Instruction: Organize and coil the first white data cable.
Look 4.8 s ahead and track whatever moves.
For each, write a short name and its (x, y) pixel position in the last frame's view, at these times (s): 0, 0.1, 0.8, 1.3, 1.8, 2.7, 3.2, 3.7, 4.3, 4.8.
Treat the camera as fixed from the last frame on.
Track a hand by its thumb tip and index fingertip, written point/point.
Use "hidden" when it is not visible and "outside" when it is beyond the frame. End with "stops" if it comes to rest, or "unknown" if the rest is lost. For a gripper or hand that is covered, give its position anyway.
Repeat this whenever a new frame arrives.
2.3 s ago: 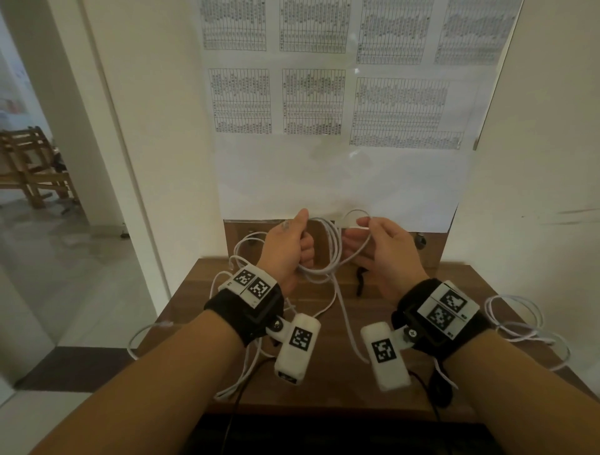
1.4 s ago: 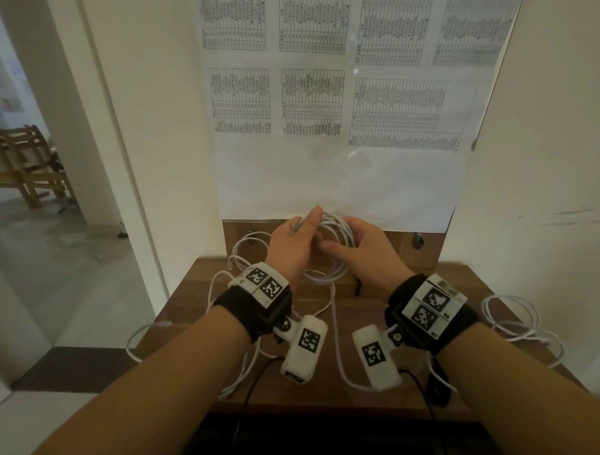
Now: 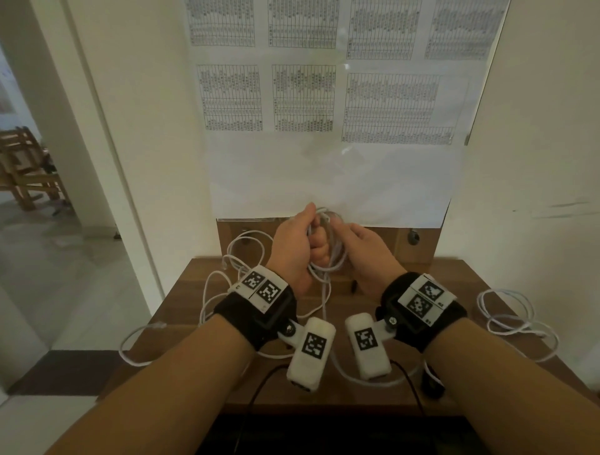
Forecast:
white data cable: (326, 242) (315, 239) (320, 256) (325, 247) (284, 229) (318, 240) (266, 221) (325, 258) (307, 230) (295, 234)
left hand: (310, 206)/(315, 225) (298, 203)/(301, 224) (322, 224)/(326, 255) (308, 204)/(315, 229) (273, 192)/(277, 211) (293, 197)/(296, 223) (245, 180)/(255, 203) (332, 227)/(338, 250) (287, 192)/(290, 209) (292, 200)/(307, 230)
right hand: (326, 216)/(321, 236) (321, 233)/(316, 243) (333, 227)/(331, 227) (346, 220)/(350, 235) (329, 276)/(319, 266) (345, 234)/(348, 229) (359, 263)/(362, 266) (356, 229)/(345, 225) (363, 252)/(361, 250) (333, 273)/(333, 276)

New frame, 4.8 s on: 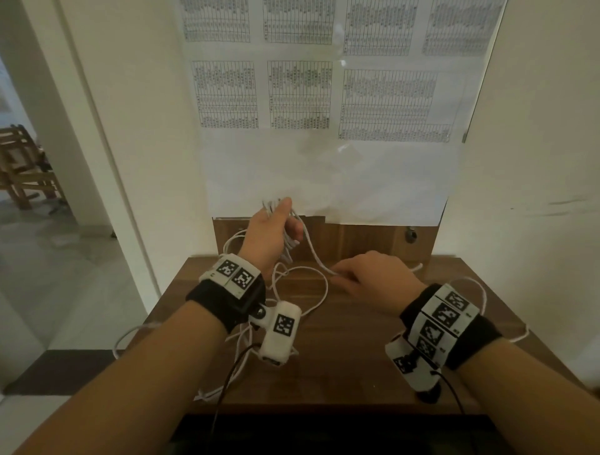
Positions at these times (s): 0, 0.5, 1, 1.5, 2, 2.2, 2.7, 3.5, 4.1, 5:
white data cable: (291, 233) (340, 261) (336, 261) (335, 262) (293, 210) (293, 216) (341, 268) (344, 265) (292, 216) (334, 266)
left hand: (287, 198)/(302, 229) (332, 222)/(338, 263) (317, 203)/(333, 238) (324, 213)/(330, 239) (267, 177)/(271, 195) (295, 196)/(298, 221) (331, 216)/(330, 255) (338, 218)/(344, 251) (262, 176)/(271, 203) (323, 208)/(340, 255)
right hand: (329, 272)/(329, 275) (332, 232)/(356, 235) (333, 214)/(346, 240) (340, 212)/(350, 242) (349, 266)/(345, 252) (327, 268)/(320, 262) (326, 248)/(348, 236) (346, 212)/(348, 237) (333, 274)/(327, 256) (325, 263)/(327, 242)

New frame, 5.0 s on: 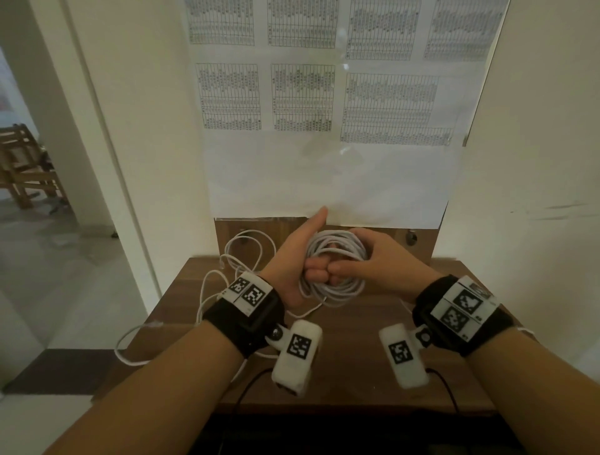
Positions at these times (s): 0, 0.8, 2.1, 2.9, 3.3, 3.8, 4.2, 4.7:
white data cable: (336, 266) (337, 260) (329, 246) (330, 253) (329, 261) (334, 262) (340, 259) (329, 247)
left hand: (325, 209)/(342, 255) (328, 221)/(335, 236) (327, 208)/(338, 235) (329, 214)/(335, 225) (326, 213)/(324, 239) (330, 217)/(333, 241) (336, 219)/(344, 252) (312, 198)/(310, 230)
right hand: (327, 264)/(328, 243) (333, 247)/(336, 229) (331, 231)/(329, 240) (331, 227)/(325, 222) (320, 238)/(314, 222) (337, 206)/(328, 235) (336, 209)/(331, 225) (353, 202)/(341, 201)

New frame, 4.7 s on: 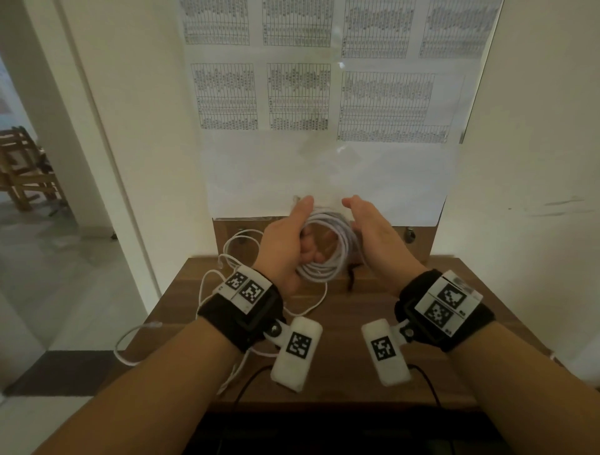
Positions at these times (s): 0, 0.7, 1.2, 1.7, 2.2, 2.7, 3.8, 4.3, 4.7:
white data cable: (326, 246) (280, 225) (314, 254) (322, 259) (324, 255) (311, 247) (316, 255) (316, 256) (321, 257)
left hand: (309, 197)/(306, 229) (257, 193)/(269, 221) (324, 228)/(327, 249) (315, 214)/(331, 234) (320, 226)/(325, 224) (306, 209)/(292, 232) (310, 205)/(315, 252) (310, 216)/(303, 245) (316, 212)/(307, 244)
right hand: (349, 200)/(338, 199) (332, 261)/(327, 266) (313, 262)/(319, 267) (323, 247)/(316, 230) (324, 245)/(316, 222) (331, 234)/(340, 212) (312, 229)/(324, 228) (311, 262)/(311, 230) (320, 232)/(316, 225)

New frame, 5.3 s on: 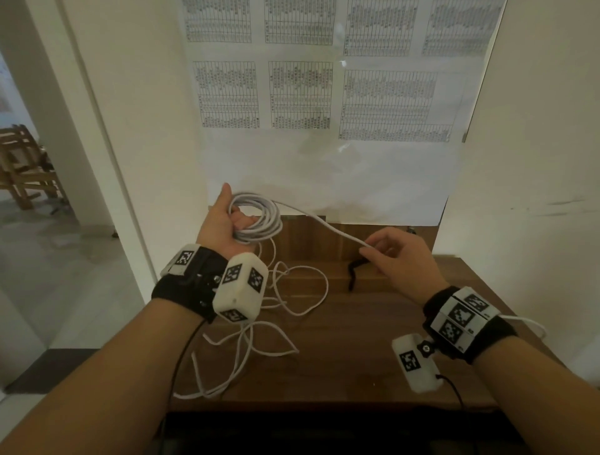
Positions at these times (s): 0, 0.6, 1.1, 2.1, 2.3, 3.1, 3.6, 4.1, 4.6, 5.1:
white data cable: (257, 218) (295, 233) (322, 266) (305, 245) (279, 233) (275, 233) (265, 226) (291, 224) (288, 236) (286, 234)
left hand: (229, 187)/(229, 214) (316, 226)/(308, 243) (328, 224)/(339, 236) (291, 208)/(288, 230) (255, 202)/(238, 240) (264, 199)/(269, 220) (239, 192)/(235, 223) (266, 191)/(260, 221) (295, 218)/(289, 225) (286, 213)/(284, 223)
right hand: (363, 249)/(365, 247) (310, 277)/(309, 280) (321, 226)/(318, 228) (332, 250)/(333, 227) (355, 250)/(355, 248) (309, 262)/(297, 261) (354, 251)/(346, 252) (353, 247)/(349, 246) (313, 290)/(306, 293) (333, 263)/(337, 280)

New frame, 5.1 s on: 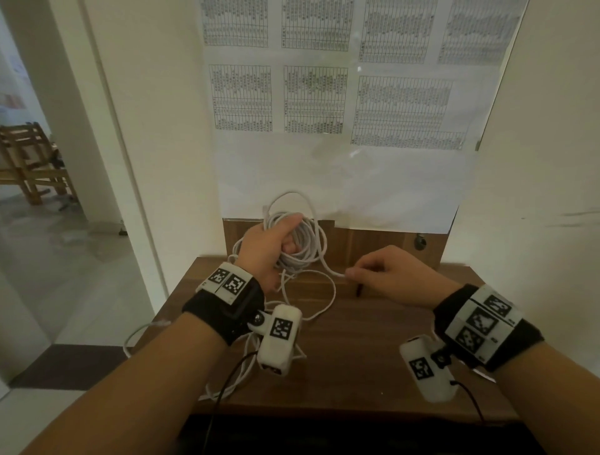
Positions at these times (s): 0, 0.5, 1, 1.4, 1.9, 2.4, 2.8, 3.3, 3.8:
white data cable: (298, 238) (323, 247) (308, 233) (306, 246) (294, 241) (326, 243) (344, 263) (346, 260) (331, 257)
left hand: (299, 217)/(296, 227) (326, 225)/(325, 232) (307, 214)/(306, 226) (305, 230)/(304, 233) (293, 222)/(289, 236) (346, 250)/(334, 243) (362, 248)/(360, 252) (343, 241)/(351, 251) (319, 214)/(319, 242)
right hand: (345, 269)/(348, 286) (366, 248)/(362, 254) (328, 282)/(326, 283) (365, 259)/(360, 261) (351, 260)/(350, 273) (320, 280)/(332, 297) (334, 242)/(353, 219) (349, 238)/(347, 248) (334, 255)/(337, 235)

